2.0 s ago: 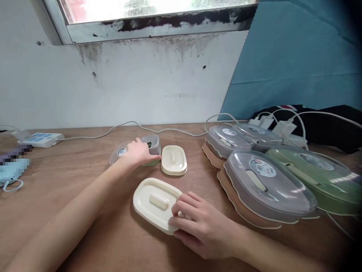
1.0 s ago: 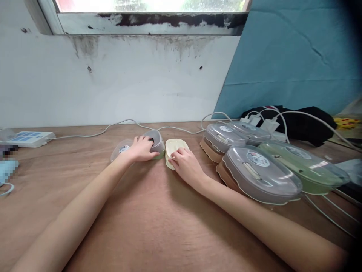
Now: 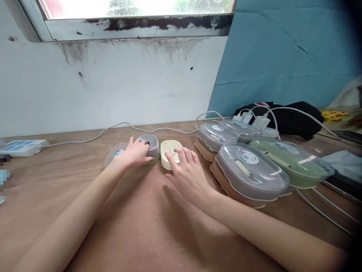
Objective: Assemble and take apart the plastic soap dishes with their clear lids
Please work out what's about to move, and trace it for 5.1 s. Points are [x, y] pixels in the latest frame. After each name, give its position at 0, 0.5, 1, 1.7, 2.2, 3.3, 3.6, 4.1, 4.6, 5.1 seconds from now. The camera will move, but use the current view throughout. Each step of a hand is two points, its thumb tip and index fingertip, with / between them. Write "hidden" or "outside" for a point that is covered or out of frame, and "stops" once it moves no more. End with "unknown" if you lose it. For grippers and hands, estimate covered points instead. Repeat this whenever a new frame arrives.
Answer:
clear lid with sticker: [252, 166] [246, 163] [176, 191] [121, 153] [124, 153] [137, 164] stops
grey slotted soap tray: [250, 175] [245, 171] [175, 198] [169, 192] [168, 190] hidden hidden [151, 138] stops
cream soap dish base: [243, 168] [243, 168] [210, 179] [169, 192] [169, 190] [167, 195] stops
left hand: [154, 158]/[149, 152] [151, 143]/[145, 131] [163, 219]/[182, 172] [134, 156]/[116, 144] [139, 161]/[119, 139] unknown
right hand: [171, 171]/[169, 155] [241, 180]/[251, 153] [188, 216]/[179, 167] [181, 214]/[181, 162] [181, 215]/[178, 164] [178, 219]/[175, 169] stops

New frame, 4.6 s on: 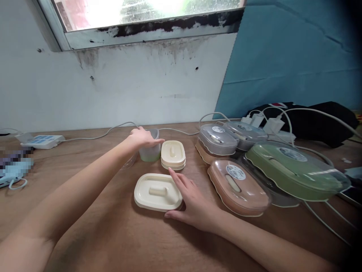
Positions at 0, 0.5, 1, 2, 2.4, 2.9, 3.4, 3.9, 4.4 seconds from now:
grey slotted soap tray: [150, 138] [151, 139] [150, 139] [150, 140] [149, 140] [148, 141] [144, 142] stops
cream soap dish base: [158, 192] [158, 191] [158, 192] [157, 195] [157, 195] [158, 194] [178, 147] [168, 150] [171, 150]
clear lid with sticker: [239, 181] [239, 181] [239, 181] [239, 181] [239, 181] [239, 181] [239, 181] [239, 181] [230, 175]
pink slotted soap tray: [237, 189] [237, 189] [237, 189] [237, 189] [237, 189] [237, 189] [237, 189] [237, 189] [227, 183]
left hand: [165, 143]/[149, 139] [155, 156]/[154, 140] [154, 157]/[154, 139] [151, 157]/[154, 141] [150, 158]/[152, 142] [150, 155]/[152, 138] [141, 175]/[147, 169] [140, 175]/[146, 167] [142, 179]/[150, 172]
right hand: [167, 215]/[168, 167] [167, 216]/[168, 167] [166, 218]/[167, 169] [142, 179]/[145, 168] [142, 179]/[145, 168] [164, 223]/[156, 182] [174, 157]/[186, 142] [162, 164]/[174, 152] [217, 189]/[223, 168]

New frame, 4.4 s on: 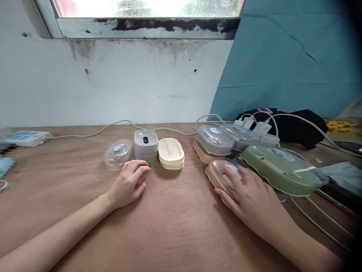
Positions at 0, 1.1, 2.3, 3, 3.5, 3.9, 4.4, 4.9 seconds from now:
clear lid with sticker: [229, 174] [116, 147] [122, 147] [119, 146] stops
pink slotted soap tray: [226, 181] [165, 193] [167, 189] [170, 188] [140, 127] [149, 131] stops
cream soap dish base: hidden [166, 194] [165, 211] [168, 212] [165, 196] stops
left hand: [142, 179]/[151, 171] [120, 153]/[108, 143] [129, 157]/[119, 141] [154, 212]/[163, 178] [145, 143]/[137, 129] [157, 135]/[147, 134] [159, 139]/[147, 139] [159, 139]/[148, 138]
right hand: [217, 187]/[221, 168] [176, 217]/[172, 170] [177, 214]/[167, 195] [179, 213]/[176, 184] [179, 230]/[162, 184] [179, 231]/[161, 192] [179, 227]/[161, 191] [179, 221]/[165, 186]

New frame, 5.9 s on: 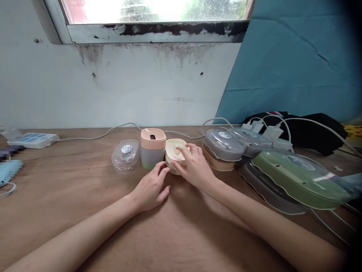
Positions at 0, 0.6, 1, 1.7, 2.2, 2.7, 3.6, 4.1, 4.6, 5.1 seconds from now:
clear lid with sticker: [223, 141] [222, 139] [221, 140] [190, 197] [126, 148] [133, 147] [130, 160] stops
grey slotted soap tray: [222, 147] [221, 145] [219, 145] [190, 206] [185, 205] [186, 205] [190, 194] [173, 150] [155, 133] [155, 124]
cream soap dish base: hidden hidden hidden [187, 203] [186, 205] [187, 204] [197, 217] [195, 211] stops
left hand: [168, 186]/[173, 171] [169, 186]/[174, 170] [168, 186]/[174, 172] [183, 230]/[187, 178] [135, 149]/[122, 141] [146, 151]/[137, 139] [185, 221]/[194, 193] [175, 164]/[170, 147] [167, 131]/[151, 138] [166, 135]/[152, 135]
right hand: [174, 161]/[177, 150] [213, 149]/[226, 134] [215, 147]/[226, 133] [208, 228]/[197, 175] [207, 228]/[190, 182] [207, 229]/[188, 197] [203, 214]/[197, 169] [214, 232]/[195, 174] [217, 241]/[187, 197] [216, 241]/[187, 196]

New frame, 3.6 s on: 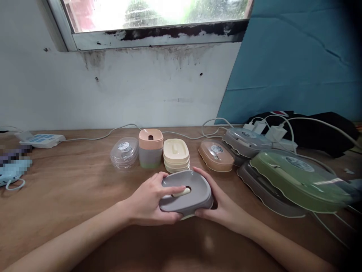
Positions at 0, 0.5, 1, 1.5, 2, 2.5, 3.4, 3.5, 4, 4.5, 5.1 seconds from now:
grey slotted soap tray: [184, 193] [166, 149] [152, 134] [152, 125] [152, 133] stops
cream soap dish base: [186, 214] [184, 208] [186, 208] [185, 208] [185, 207] [195, 172] [174, 146] stops
clear lid with sticker: [216, 153] [216, 153] [216, 153] [216, 153] [216, 153] [216, 153] [216, 153] [216, 157] [212, 197] [144, 195] [115, 193]
pink slotted soap tray: [215, 157] [215, 157] [215, 157] [215, 157] [215, 157] [215, 157] [215, 157] [223, 157] [212, 206] [179, 209] [180, 200]
cream soap dish base: hidden hidden hidden hidden hidden hidden hidden hidden hidden [178, 208] [174, 226]
left hand: [178, 218]/[188, 192] [168, 163]/[164, 147] [164, 132]/[149, 139] [163, 135]/[150, 135] [162, 145]/[147, 144] [161, 147]/[150, 142] [159, 144]/[151, 138] [159, 142]/[152, 133] [192, 233]/[200, 186] [144, 217]/[144, 182] [151, 219]/[148, 181]
right hand: [195, 212]/[192, 169] [206, 230]/[190, 174] [209, 239]/[182, 196] [208, 239]/[182, 195] [207, 238]/[182, 195] [203, 191]/[199, 163] [179, 153]/[184, 142] [192, 149]/[197, 141] [219, 220]/[210, 199] [196, 236]/[191, 175] [190, 226]/[180, 204]

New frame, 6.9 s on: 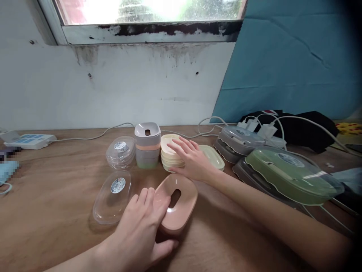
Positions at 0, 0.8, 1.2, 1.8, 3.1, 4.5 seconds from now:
cream soap dish base: [172, 144] [189, 145] [195, 144] [196, 146] [196, 146] [188, 142]
pink slotted soap tray: [175, 200] [166, 183] [170, 175] [172, 179] [165, 154] [165, 155]
cream soap dish base: [170, 168] [182, 164] [185, 166] [190, 166] stops
left hand: [169, 239]/[172, 198] [161, 205]/[163, 184] [176, 197]/[171, 179] [160, 145]/[158, 132] [126, 129]/[123, 118] [116, 146]/[109, 134]
right hand: [171, 167]/[169, 146] [181, 158]/[186, 151] [186, 160]/[192, 147] [173, 206]/[164, 186] [170, 170]/[161, 160] [184, 151]/[193, 135]

